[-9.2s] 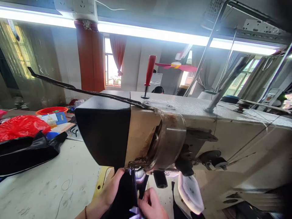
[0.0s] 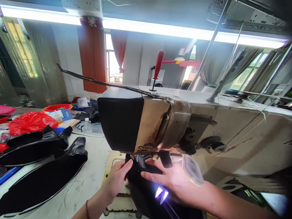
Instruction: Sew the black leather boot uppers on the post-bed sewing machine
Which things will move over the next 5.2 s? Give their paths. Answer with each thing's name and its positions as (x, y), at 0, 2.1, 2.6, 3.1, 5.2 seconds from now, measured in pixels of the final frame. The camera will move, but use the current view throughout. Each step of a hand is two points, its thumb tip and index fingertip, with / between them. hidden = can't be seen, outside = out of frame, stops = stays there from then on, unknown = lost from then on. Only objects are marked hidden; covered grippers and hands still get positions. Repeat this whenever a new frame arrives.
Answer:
black leather boot upper: (148, 193) (155, 181) (135, 186) (136, 180) (146, 180)
left hand: (134, 159)/(133, 170) (135, 155)/(132, 167) (139, 174)/(140, 167) (141, 170)/(143, 157) unknown

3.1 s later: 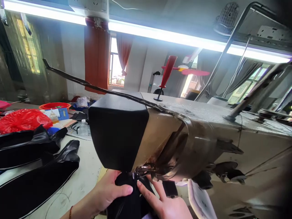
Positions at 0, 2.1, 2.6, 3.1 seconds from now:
black leather boot upper: (130, 201) (141, 199) (139, 202) (134, 207)
small metal thread snips: hidden hidden (156, 204) outside
right hand: (148, 207)/(137, 182) (147, 175)/(148, 189) (151, 206)/(142, 186) (142, 191)/(136, 196)

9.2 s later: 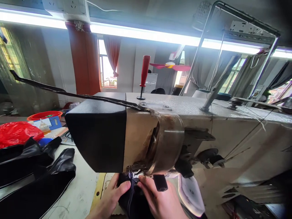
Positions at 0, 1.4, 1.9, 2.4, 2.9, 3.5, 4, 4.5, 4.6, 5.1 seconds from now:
black leather boot upper: (135, 201) (146, 211) (145, 211) (136, 211) (150, 217) outside (149, 215) outside outside outside
small metal thread snips: hidden hidden hidden outside outside outside outside (176, 203) (174, 201) outside
left hand: (129, 179)/(131, 168) (136, 188)/(134, 172) (136, 188)/(131, 172) (135, 190)/(131, 173) (134, 188)/(130, 171) (134, 189)/(129, 171) (135, 188)/(129, 171) (136, 189)/(130, 172) (136, 190)/(130, 173) (134, 197)/(126, 169)

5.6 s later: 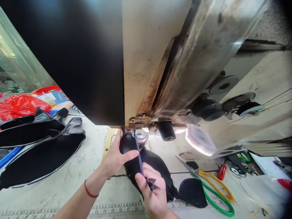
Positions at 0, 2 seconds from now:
small metal thread snips: (151, 184) (183, 180)
left hand: (137, 148)/(131, 131) (121, 141)/(118, 141)
right hand: (136, 172)/(142, 189) (175, 172)/(171, 162)

